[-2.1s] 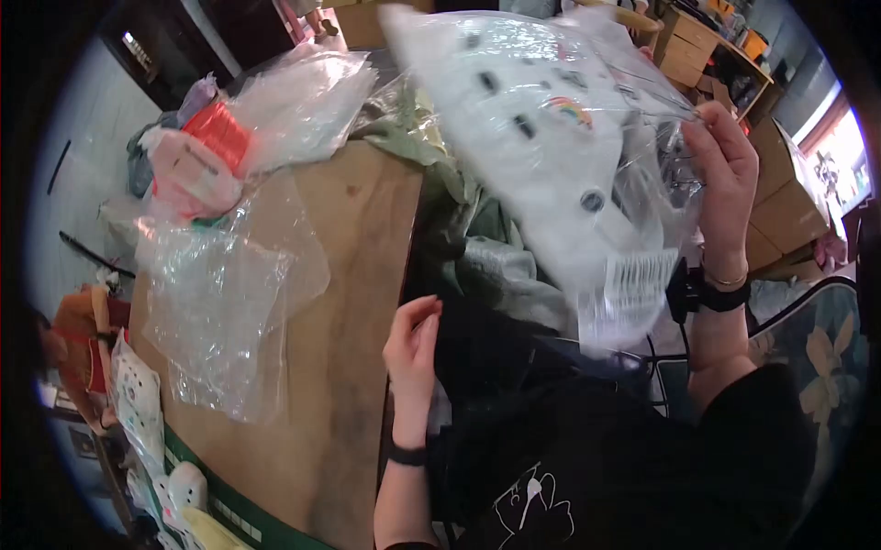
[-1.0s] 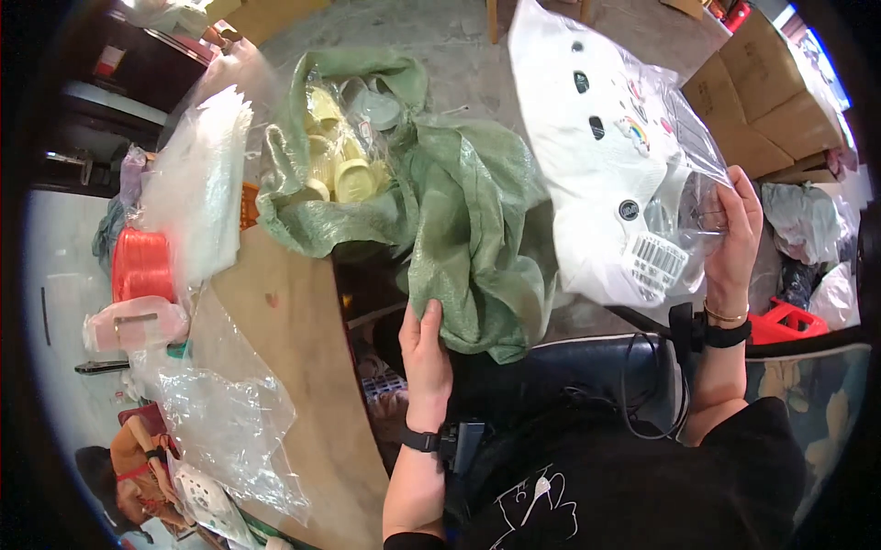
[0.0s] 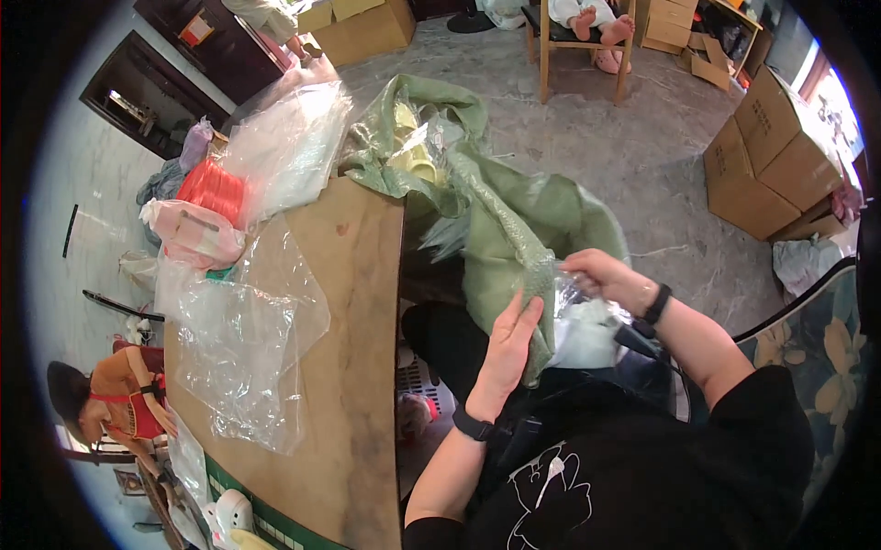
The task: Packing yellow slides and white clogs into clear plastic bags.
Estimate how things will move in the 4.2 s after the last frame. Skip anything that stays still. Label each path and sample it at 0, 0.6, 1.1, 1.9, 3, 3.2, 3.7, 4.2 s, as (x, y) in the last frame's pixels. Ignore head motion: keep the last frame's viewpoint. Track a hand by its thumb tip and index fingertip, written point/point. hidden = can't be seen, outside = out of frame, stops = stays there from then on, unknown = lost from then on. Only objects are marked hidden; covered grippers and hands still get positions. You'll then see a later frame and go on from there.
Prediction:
green woven sack: (523, 247) (456, 219) (519, 253) (416, 337) stops
clear plastic bag: (245, 364) (245, 364) (245, 364) (293, 399) (320, 433) (329, 426) (319, 435) (322, 447)
left hand: (536, 302)/(541, 279) (359, 263)/(373, 246) (499, 317)/(490, 299) (356, 448)/(335, 441) (408, 477)/(364, 481) (370, 499)/(336, 506) (377, 487)/(338, 484) (442, 474)/(395, 471)
right hand: (563, 266)/(574, 271) (541, 213)/(538, 217) (514, 266)/(509, 265) (396, 349)/(374, 348) (414, 449)/(370, 449) unknown

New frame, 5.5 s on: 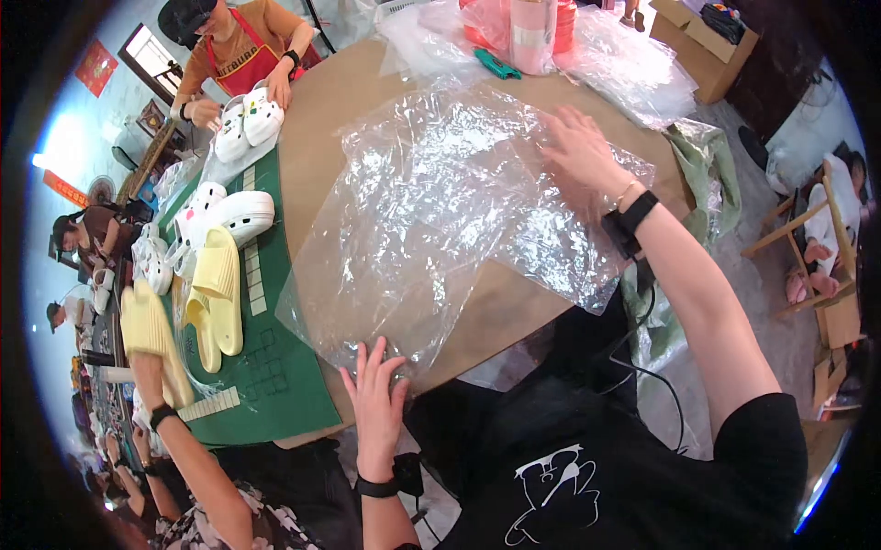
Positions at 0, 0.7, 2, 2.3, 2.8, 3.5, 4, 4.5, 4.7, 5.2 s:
clear plastic bag: (571, 220) (630, 144) (616, 67) (616, 67) (616, 67) (616, 67) hidden hidden hidden hidden
clear plastic bag: (385, 268) (421, 251) (408, 271) (403, 278) (432, 277) (428, 263) (430, 284) stops
clear plastic bag: (413, 158) (413, 158) (413, 158) (413, 158) (413, 158) (432, 145) outside (375, 179) (394, 244) (392, 298)
left hand: (410, 383)/(404, 360) (421, 367)/(420, 350) (415, 378)/(394, 339) (427, 380)/(408, 346) (464, 397)/(434, 355) (449, 394)/(436, 355) (435, 375)/(407, 336) (331, 296)/(301, 271) (360, 365)/(367, 354) (304, 322)/(311, 315)
right hand: (547, 149)/(546, 124) (701, 130)/(706, 110) (488, 299)/(467, 283) (508, 251)/(496, 233) (438, 212)/(425, 202) (471, 112)/(481, 106) outside (525, 43)/(504, 46) (448, 67)/(423, 57) (361, 246)/(328, 234)

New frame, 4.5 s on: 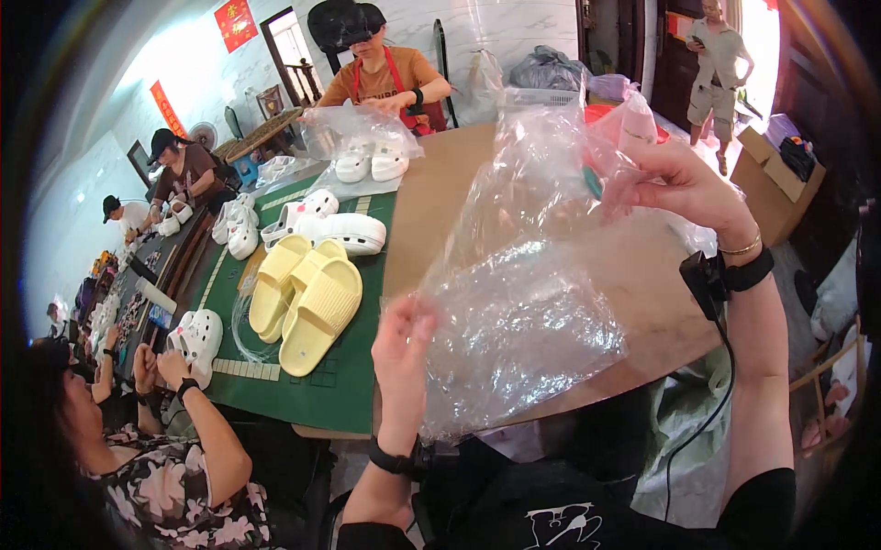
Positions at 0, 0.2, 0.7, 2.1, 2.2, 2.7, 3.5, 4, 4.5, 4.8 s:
clear plastic bag: (523, 254) (511, 300) (480, 342) (494, 334) (493, 338) (486, 340) (490, 341) stops
left hand: (429, 326)/(409, 298) (421, 389)/(429, 384) (384, 340)/(390, 337) (451, 419)/(435, 387) (455, 421)/(444, 390) (458, 436)/(451, 404) (444, 435)/(435, 409) (438, 353)/(420, 319) unknown
right hand: (626, 195)/(613, 193) (575, 195)/(561, 182) (462, 298)/(442, 279) (521, 358)/(504, 331) (467, 363)/(446, 345) (420, 331)/(403, 318) (428, 323)/(414, 300) (433, 335)/(415, 307) (516, 295)/(507, 264) (483, 435)/(447, 409)

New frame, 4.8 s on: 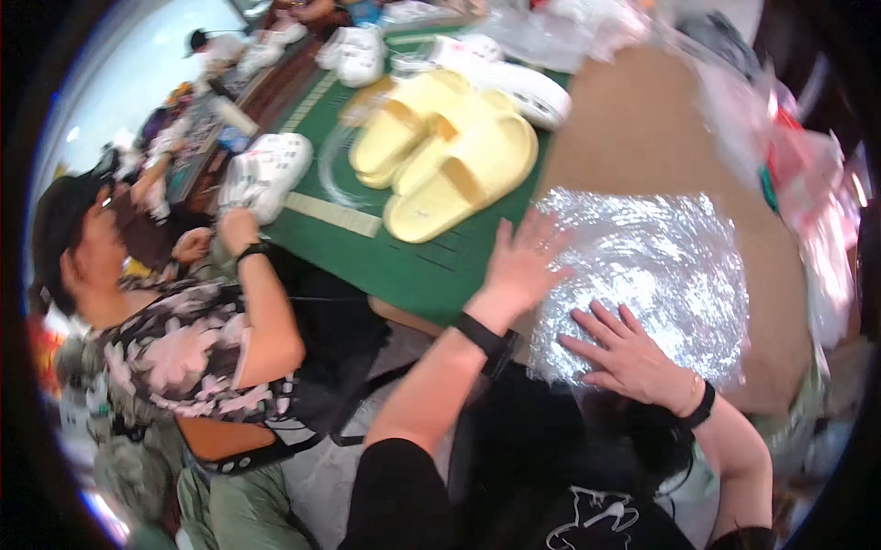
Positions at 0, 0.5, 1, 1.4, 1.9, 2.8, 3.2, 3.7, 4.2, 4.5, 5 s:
clear plastic bag: (640, 289) (654, 291) (639, 283) (680, 262) (674, 272) (660, 266) stops
yellow slide sandal: (406, 121) (406, 121) (406, 121) (406, 121) (406, 121) (406, 121) (406, 121) (401, 119) (403, 121) (420, 139) (466, 138)
right hand: (588, 381)/(567, 338) (546, 409)/(520, 381) (597, 380)/(567, 359) (594, 336)/(589, 302) (730, 321)/(732, 301) (731, 314)/(733, 286) (736, 332)/(741, 306) (733, 333)/(740, 308) (731, 333)/(737, 311) (729, 329)/(736, 304) (724, 329)/(733, 308)

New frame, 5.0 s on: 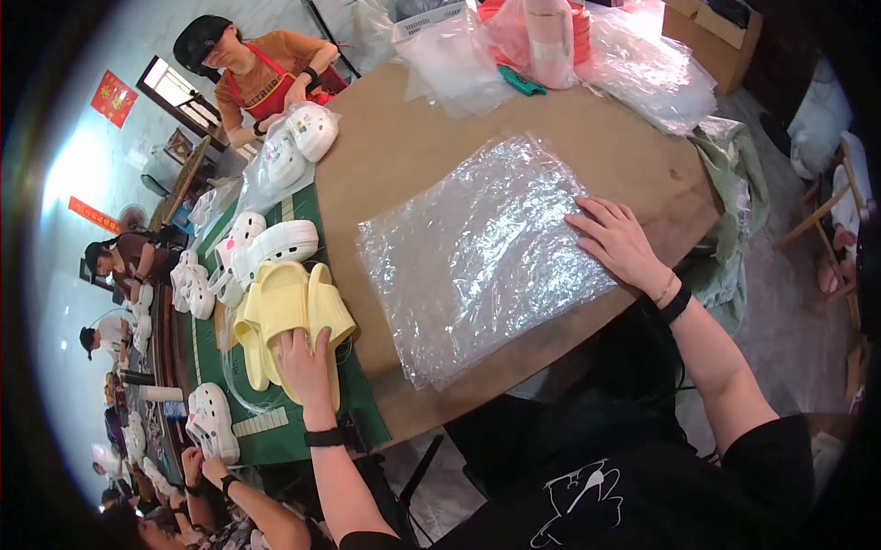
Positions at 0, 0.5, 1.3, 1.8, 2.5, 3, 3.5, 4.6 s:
clear plastic bag: (485, 261) (485, 261) (485, 261) (485, 261) (485, 261) (485, 261) (485, 261) (455, 287)
clear plastic bag: (485, 258) (485, 258) (485, 258) (485, 258) (485, 258) (485, 258) (473, 261) (407, 292)
yellow slide sandal: (282, 316) (284, 321) (303, 288) (535, 248) (545, 277) (548, 280) (577, 224) (601, 198)
yellow slide sandal: (328, 327) (327, 327) (286, 323) (493, 310) (484, 311) (485, 313) (540, 284) (575, 274)
left hand: (330, 334)/(306, 339) (299, 338)/(298, 331) (312, 361)/(298, 350) (505, 364)/(486, 330) (514, 363)/(473, 329) (511, 362)/(467, 331) (501, 371)/(466, 335) (452, 374)/(432, 344)
right hand: (584, 244)/(574, 220) (586, 240)/(577, 222) (478, 335)/(443, 287) (565, 227)/(555, 194) (577, 262)/(565, 225) (523, 298)/(541, 281) (572, 246)/(580, 236) (609, 241)/(619, 235)

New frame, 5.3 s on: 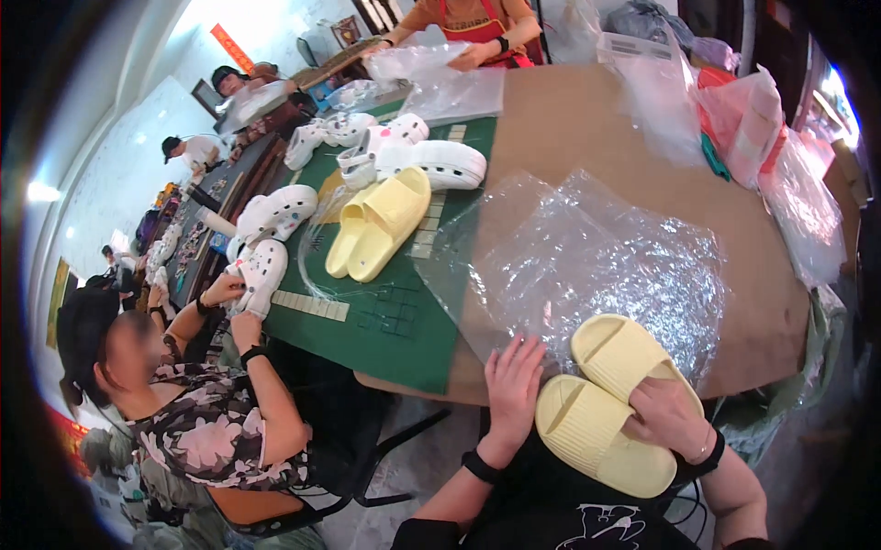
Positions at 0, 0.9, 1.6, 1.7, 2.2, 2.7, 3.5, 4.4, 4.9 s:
clear plastic bag: (516, 275) (516, 287) (582, 281) (576, 281) (620, 269) (629, 269) (576, 311) (580, 308) (591, 301)
yellow slide sandal: (636, 371) (633, 359) (646, 298) (632, 294) (655, 229) (633, 211) (599, 269) stops
yellow slide sandal: (603, 436) (605, 427) (614, 351) (608, 329) (644, 273) (598, 260) (546, 293) stops
left hand: (537, 369)/(539, 346) (518, 386)/(523, 363) (620, 407)/(630, 374) (633, 420)/(644, 388) (635, 478)/(649, 431) (605, 389)/(611, 357) (537, 400)/(552, 383) (530, 428)/(556, 394) (564, 410)/(574, 387)
right hand: (627, 416)/(636, 403) (626, 410)/(638, 400) (644, 357)/(644, 329) (630, 350)/(641, 312) (666, 259)/(663, 242) (626, 245)/(632, 236) (643, 389)/(626, 363) (657, 336)/(643, 323) (687, 368)/(674, 331)

